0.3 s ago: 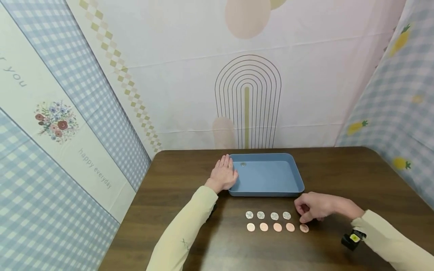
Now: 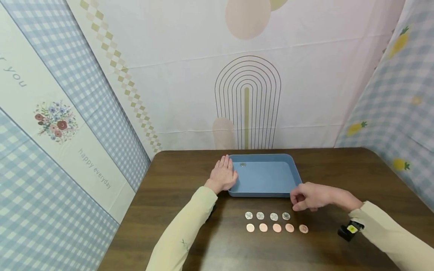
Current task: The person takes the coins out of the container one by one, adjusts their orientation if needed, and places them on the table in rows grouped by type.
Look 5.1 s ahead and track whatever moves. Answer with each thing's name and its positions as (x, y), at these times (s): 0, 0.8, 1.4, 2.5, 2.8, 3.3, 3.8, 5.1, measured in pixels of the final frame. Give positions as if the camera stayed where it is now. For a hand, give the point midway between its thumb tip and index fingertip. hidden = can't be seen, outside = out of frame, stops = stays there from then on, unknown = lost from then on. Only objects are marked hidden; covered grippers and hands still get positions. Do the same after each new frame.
silver coin: (243, 164) (243, 164) (243, 164) (243, 164) (243, 169) (243, 173) (245, 173) (263, 189)
right hand: (296, 208) (270, 179) (255, 173) (244, 168) (244, 168) (245, 173) (245, 172) (265, 189)

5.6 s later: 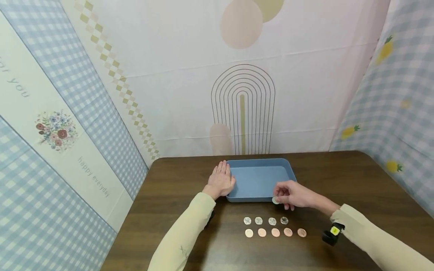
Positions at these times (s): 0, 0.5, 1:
silver coin: (275, 200) (289, 211) (298, 208)
right hand: (277, 199) (291, 209) (299, 206)

